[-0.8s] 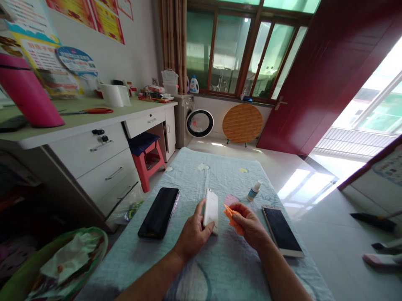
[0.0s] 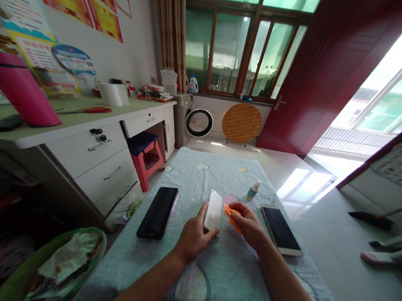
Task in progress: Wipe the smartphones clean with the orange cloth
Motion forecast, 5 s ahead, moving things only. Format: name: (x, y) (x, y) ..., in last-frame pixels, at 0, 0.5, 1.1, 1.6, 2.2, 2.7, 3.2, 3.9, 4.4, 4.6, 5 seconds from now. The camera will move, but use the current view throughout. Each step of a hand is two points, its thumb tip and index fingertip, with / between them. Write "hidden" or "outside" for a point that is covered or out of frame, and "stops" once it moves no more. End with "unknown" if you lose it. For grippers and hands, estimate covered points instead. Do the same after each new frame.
orange cloth: (234, 217) (232, 217) (225, 215) (218, 223) (217, 196) (218, 215) (221, 201) (226, 212) (220, 202) (218, 196) (208, 197)
left hand: (215, 231)/(209, 202) (213, 235)/(210, 210) (215, 237)/(209, 209) (217, 238)/(212, 211) (213, 238)/(212, 213) (215, 239)/(210, 210) (213, 238)/(210, 210) (214, 238)/(211, 210) stops
right hand: (232, 213)/(231, 209) (229, 215)/(230, 209) (223, 218)/(221, 215) (216, 225)/(212, 227) (219, 197)/(216, 200) (218, 218)/(214, 220) (222, 203)/(219, 205) (226, 214)/(223, 214) (224, 204)/(220, 205) (221, 195)/(217, 198) (210, 195)/(206, 197)

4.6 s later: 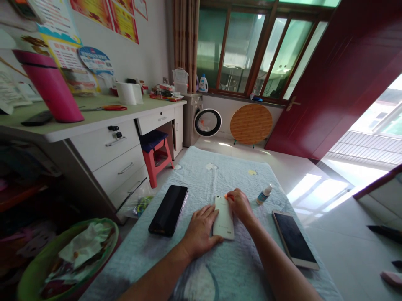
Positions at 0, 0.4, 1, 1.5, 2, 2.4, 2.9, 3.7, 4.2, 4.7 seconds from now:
orange cloth: (227, 197) (217, 198) (225, 201) (233, 205) (238, 228) (232, 245) (227, 205) (217, 196) (213, 205) (214, 198)
left hand: (223, 240)/(219, 211) (225, 241)/(222, 211) (224, 240)/(220, 212) (223, 240)/(219, 212) (223, 240)/(219, 213) (224, 239)/(219, 212) (223, 240)/(219, 212) (225, 235)/(225, 239) (224, 234)/(222, 239) (226, 253)/(233, 245)
right hand: (229, 197)/(225, 199) (219, 196)/(214, 197) (232, 196)/(227, 199) (235, 206)/(231, 208) (237, 230)/(233, 234) (236, 244)/(231, 251) (230, 206)/(226, 208) (220, 196)/(216, 199) (215, 203)/(211, 208) (215, 197)/(212, 201)

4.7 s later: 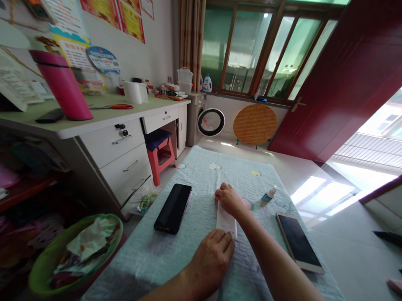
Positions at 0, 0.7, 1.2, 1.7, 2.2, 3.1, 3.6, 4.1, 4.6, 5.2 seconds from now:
orange cloth: (217, 197) (219, 209) (217, 197) (218, 202) (218, 208) (219, 212) (219, 213) (214, 216) (216, 197) (216, 195)
left hand: (230, 253)/(237, 245) (222, 245)/(230, 235) (221, 246)/(230, 238) (222, 246)/(229, 239) (223, 246)/(230, 242) (224, 245)/(231, 240) (224, 246)/(232, 241) (225, 246)/(233, 239) (222, 240)/(226, 245) (222, 238)/(224, 245)
right hand: (219, 197)/(215, 200) (217, 221)/(214, 226) (221, 195)/(215, 200) (218, 208)/(215, 215) (224, 211)/(218, 211) (220, 214)/(220, 216) (222, 218)/(219, 215) (220, 222)/(214, 225) (220, 200)/(213, 202) (220, 199)/(214, 201)

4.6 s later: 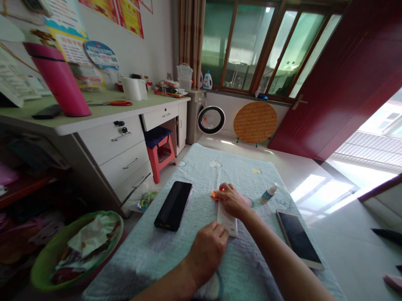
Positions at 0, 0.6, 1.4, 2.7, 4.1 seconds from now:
orange cloth: (216, 195) (216, 193) (213, 215) (217, 196) (227, 194)
right hand: (221, 197)/(214, 200) (220, 196)/(215, 199) (218, 220)/(213, 223) (221, 198)/(215, 201) (227, 196)/(222, 197)

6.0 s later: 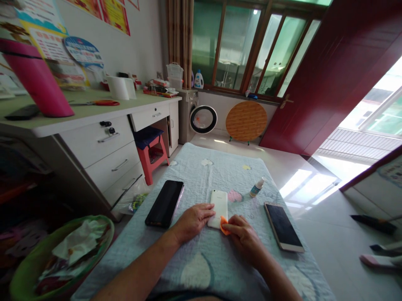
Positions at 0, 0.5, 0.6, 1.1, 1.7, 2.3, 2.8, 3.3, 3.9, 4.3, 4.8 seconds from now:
orange cloth: (224, 225) (209, 225) (209, 224) (222, 230) (209, 226) (219, 229) (208, 226) (217, 227) (213, 228) (218, 227) (225, 227)
left hand: (210, 219)/(218, 214) (208, 218)/(219, 214) (208, 219)/(219, 215) (204, 219)/(217, 214) (211, 219)/(219, 216) (209, 218)/(218, 215) (212, 218)/(218, 217) (209, 219)/(219, 215) (203, 224)/(218, 215) (208, 219)/(218, 211) (205, 227)/(218, 215)
right hand: (227, 230)/(220, 234) (210, 227)/(205, 233) (210, 229)/(206, 234) (225, 236)/(222, 242) (211, 226)/(209, 230) (224, 229)/(221, 231) (211, 224)/(208, 226) (222, 228)/(219, 229) (217, 226)/(215, 230) (206, 223)/(203, 223) (229, 229)/(226, 231)

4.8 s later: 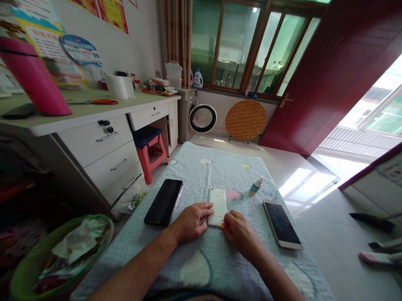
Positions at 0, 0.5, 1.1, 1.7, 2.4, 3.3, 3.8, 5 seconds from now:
orange cloth: (224, 225) (220, 222) (221, 190) (214, 220) (225, 203) (217, 212) (214, 189) (215, 202)
left hand: (204, 225)/(217, 213) (214, 228)/(216, 213) stops
right hand: (229, 227)/(225, 229) (221, 222)/(222, 228) (221, 189)/(218, 192) (218, 220)/(215, 226) (228, 205)/(224, 206) (220, 213)/(219, 220) (216, 188)/(213, 193) (219, 202)/(215, 205)

